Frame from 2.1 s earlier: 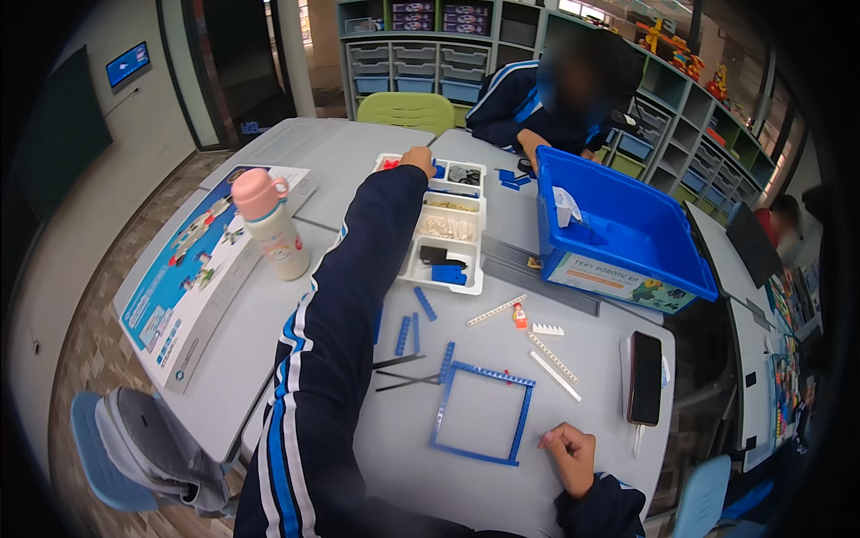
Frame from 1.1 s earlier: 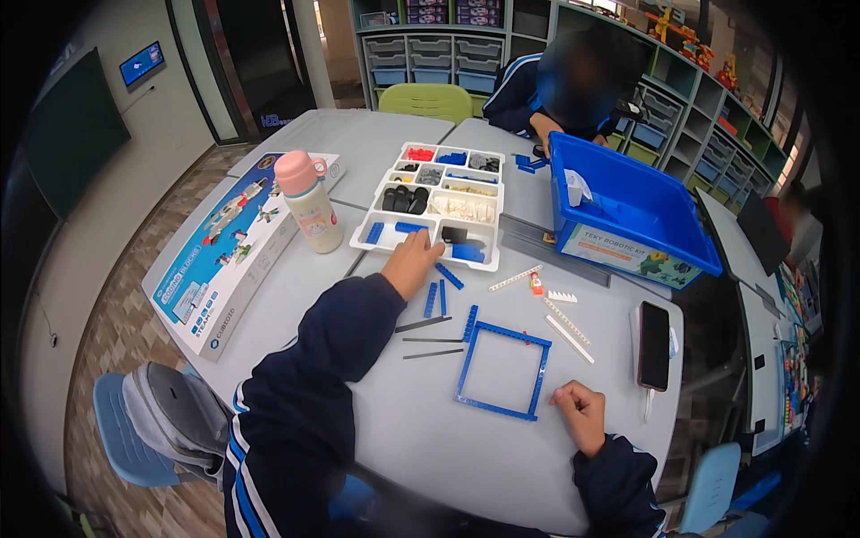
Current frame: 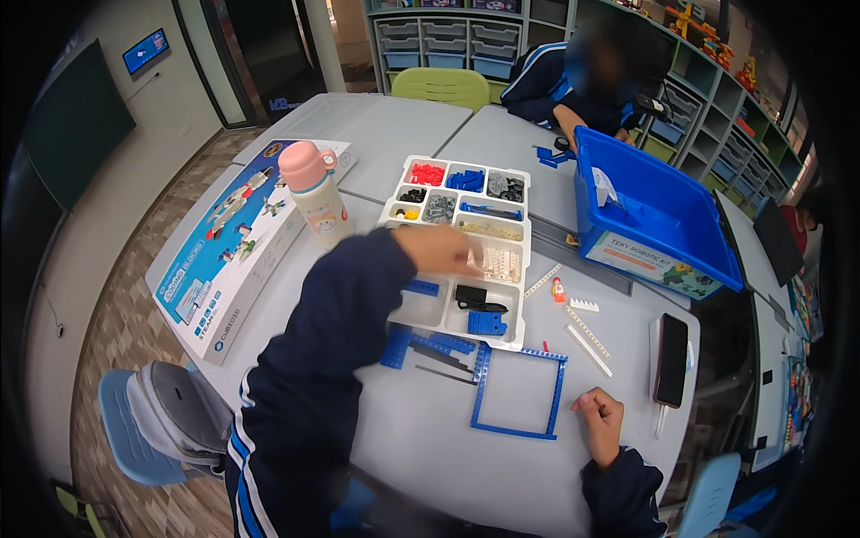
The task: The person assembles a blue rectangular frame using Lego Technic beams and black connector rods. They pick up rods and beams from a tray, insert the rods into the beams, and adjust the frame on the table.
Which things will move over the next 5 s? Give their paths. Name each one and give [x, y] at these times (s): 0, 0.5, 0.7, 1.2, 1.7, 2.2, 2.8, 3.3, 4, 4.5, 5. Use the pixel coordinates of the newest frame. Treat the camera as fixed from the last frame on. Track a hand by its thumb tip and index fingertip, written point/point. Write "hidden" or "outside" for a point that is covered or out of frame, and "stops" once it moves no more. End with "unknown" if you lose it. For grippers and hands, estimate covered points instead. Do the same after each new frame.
left hand: [475, 274]/[469, 260] [468, 190]/[473, 170] [461, 180]/[467, 170] [475, 188]/[475, 177] [458, 185]/[469, 181] [453, 184]/[464, 181] [473, 190]/[468, 183] [456, 125]/[458, 125] [464, 192]/[457, 182] [456, 188]/[448, 177] [458, 158]/[446, 161]
right hand: [580, 397]/[573, 409] [582, 403]/[576, 417] [582, 404]/[575, 418] [581, 405]/[575, 419] [580, 408]/[573, 420] [580, 407]/[574, 421] [580, 408]/[573, 421] [577, 408]/[571, 420] [575, 409]/[570, 419] [565, 410]/[563, 413] [559, 403]/[554, 408]

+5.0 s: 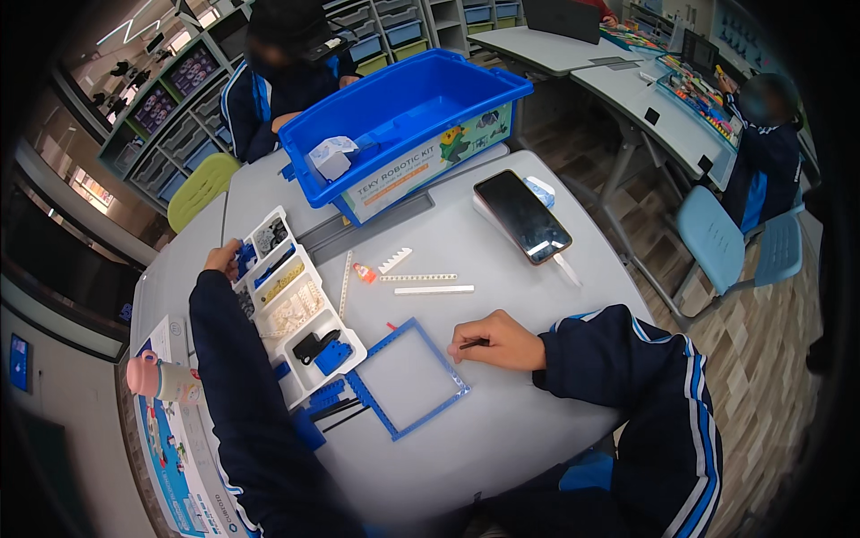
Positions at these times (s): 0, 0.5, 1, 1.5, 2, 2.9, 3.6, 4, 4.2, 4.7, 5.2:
black axle rod: [476, 343] [479, 338] [494, 334] [493, 337] [480, 306] [477, 312] [480, 324] [503, 342] [499, 344] [501, 360] [491, 357]
small blue L-shaped beam: hidden hidden hidden hidden hidden hidden [358, 418] [467, 366] [468, 377] [472, 385] [461, 370]
small blue L-shaped beam: hidden hidden hidden hidden [358, 408] [345, 436] stops
left hand: [238, 244]/[235, 253] [188, 244]/[197, 239] [258, 250]/[250, 252] [258, 249]/[242, 256] [348, 389]/[351, 388] [353, 434]/[347, 421] [366, 422]/[356, 416] [459, 368]/[458, 356] [459, 382]/[462, 368] [456, 387]/[462, 376] [463, 389]/[454, 378]
right hand: [451, 354]/[457, 358] [456, 352]/[462, 350] [474, 346]/[475, 349] [470, 347]/[474, 350] [456, 320]/[467, 334] [451, 321]/[461, 328] [449, 334]/[454, 339] [477, 366]/[471, 359] [479, 368]/[476, 362] [474, 379]/[475, 370] [468, 372]/[468, 367]

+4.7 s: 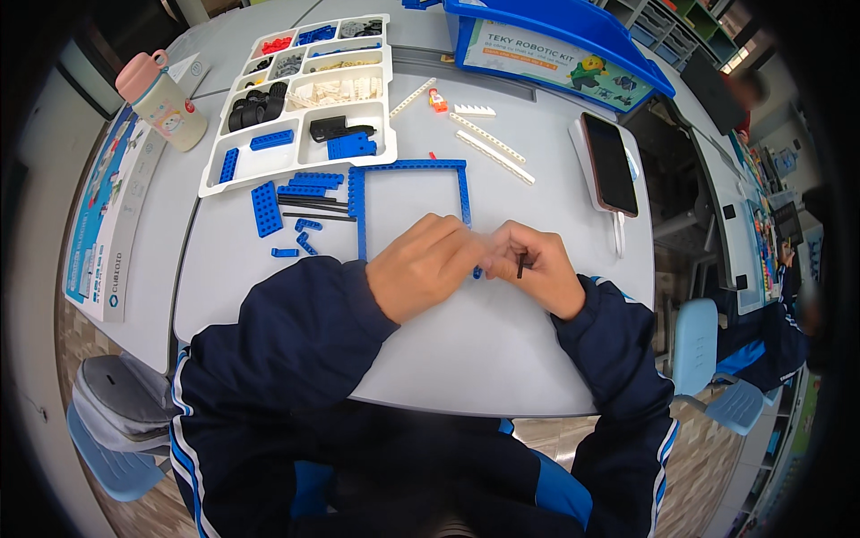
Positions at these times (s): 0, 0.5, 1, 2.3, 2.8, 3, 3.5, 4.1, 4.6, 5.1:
black axle rod: [520, 265] [513, 255] [506, 246] [509, 268] [497, 267] [494, 266] [494, 268] [494, 268] [493, 267] [515, 254]
small blue L-shaped beam: [478, 269] [479, 244] [475, 250] [474, 258] [469, 259] [467, 256] [468, 258] [469, 258] stops
left hand: [461, 259]/[484, 246] [465, 267]/[474, 244] [456, 262]/[468, 250] [459, 273]/[460, 258] [451, 268]/[456, 256] [452, 267]/[455, 255] [451, 268]/[451, 255] [454, 268]/[454, 255] [453, 268]/[453, 255] [451, 259]/[453, 247]
right hand: [482, 265]/[485, 259] [486, 251]/[485, 248] [476, 266]/[477, 247] [479, 274]/[479, 252] [473, 276]/[470, 251] [473, 272]/[467, 249] [471, 276]/[468, 251] [473, 272]/[468, 250] [471, 272]/[467, 249] [481, 267]/[475, 246]

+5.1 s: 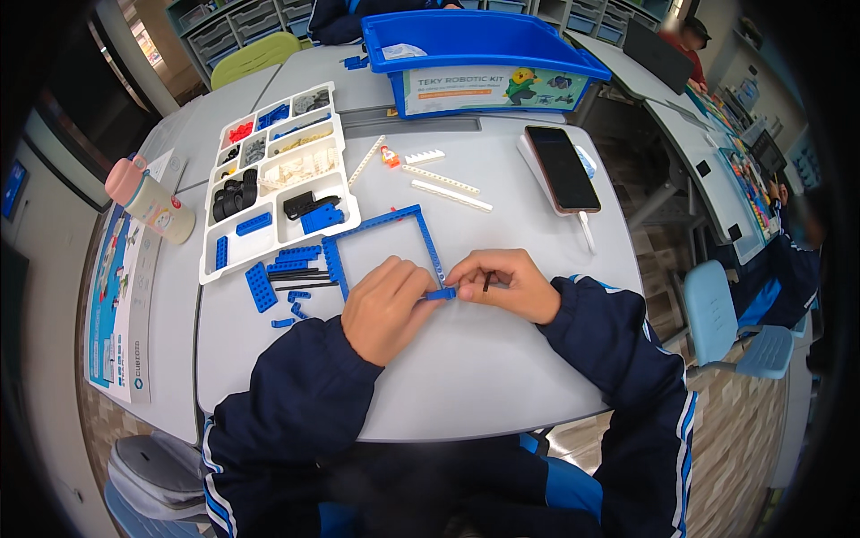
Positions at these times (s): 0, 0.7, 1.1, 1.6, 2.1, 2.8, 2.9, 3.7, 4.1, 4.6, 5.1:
black axle rod: [486, 281] [498, 298] [492, 310] [497, 296] [499, 285] [493, 292] [492, 290] [485, 291] [485, 292] [487, 296] [479, 312]
small blue L-shaped beam: [447, 289] [453, 283] [454, 283] [457, 287] [458, 296] [460, 301] [459, 302] hidden hidden hidden hidden
left hand: [429, 300]/[426, 289] [436, 303]/[433, 288] [442, 306]/[439, 292] [453, 308]/[446, 297] [450, 306]/[449, 296] [450, 324]/[447, 303] [450, 324]/[448, 303] [451, 315]/[444, 313] stops
right hand: [457, 300]/[449, 283] [460, 299]/[468, 285] [454, 301]/[469, 289] [456, 299]/[470, 295] [462, 289]/[462, 284] [459, 295]/[463, 287] [459, 295]/[463, 287] [463, 296]/[463, 285] [467, 298]/[468, 287] [472, 303]/[469, 287] [477, 314]/[465, 299]

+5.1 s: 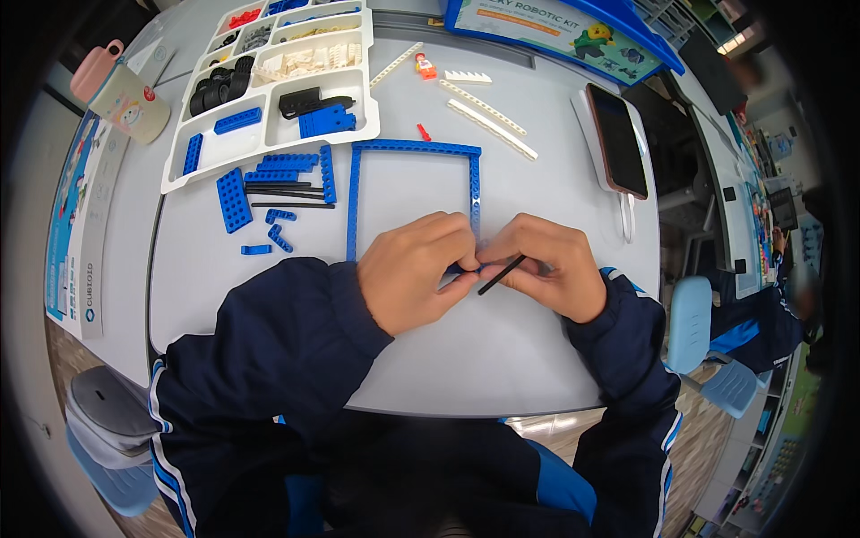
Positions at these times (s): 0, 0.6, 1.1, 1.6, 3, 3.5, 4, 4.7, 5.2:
blue rectangular beam frame: [415, 203] [423, 207] [423, 207] [427, 196] [459, 191] [467, 194] [468, 195] [475, 199] [475, 198]
black axle rod: [501, 274] [501, 292] [489, 305] [498, 272] [544, 312] [519, 299] [508, 304] [486, 325] [506, 301]
small blue L-shaped beam: hidden [489, 255] [489, 256] hidden hidden [485, 264] [480, 268] stops
left hand: [465, 276]/[460, 268] [462, 281]/[466, 267] [464, 280]/[466, 267] [464, 272]/[466, 262] [494, 273]/[478, 268] [458, 271]/[466, 254] [459, 267]/[466, 255] stops
right hand: [497, 275]/[489, 255] [500, 287]/[500, 269] [501, 289]/[496, 277] [507, 276]/[495, 264] [505, 284]/[508, 250] [502, 278]/[493, 261] [502, 275]/[491, 259] [508, 283]/[496, 272] [493, 283]/[496, 273]

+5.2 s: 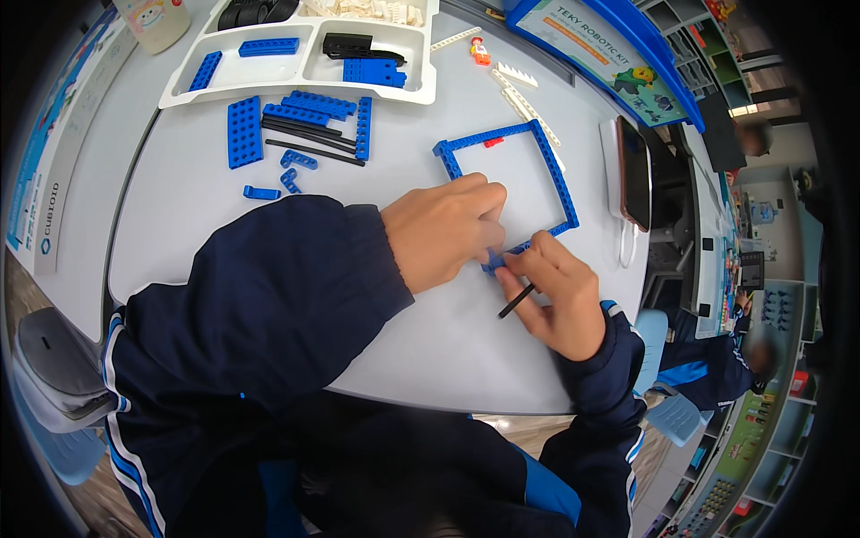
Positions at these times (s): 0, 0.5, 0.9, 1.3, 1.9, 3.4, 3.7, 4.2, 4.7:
blue rectangular beam frame: [507, 192] [506, 193] [506, 190] [459, 186] stops
black axle rod: [517, 300] [462, 328] [478, 325] [595, 254] [548, 277] [573, 261] [566, 236] [564, 235] [558, 217]
small blue L-shaped beam: [494, 261] [492, 261] [490, 262] [514, 256] [512, 254] stops
right hand: [506, 280]/[514, 271] [500, 289]/[499, 295] [505, 288]/[497, 274] [583, 245]/[546, 243] [507, 265]/[520, 267] [564, 255]/[562, 250] [563, 232]/[553, 229] [565, 226]/[552, 228] [574, 208]/[547, 214]

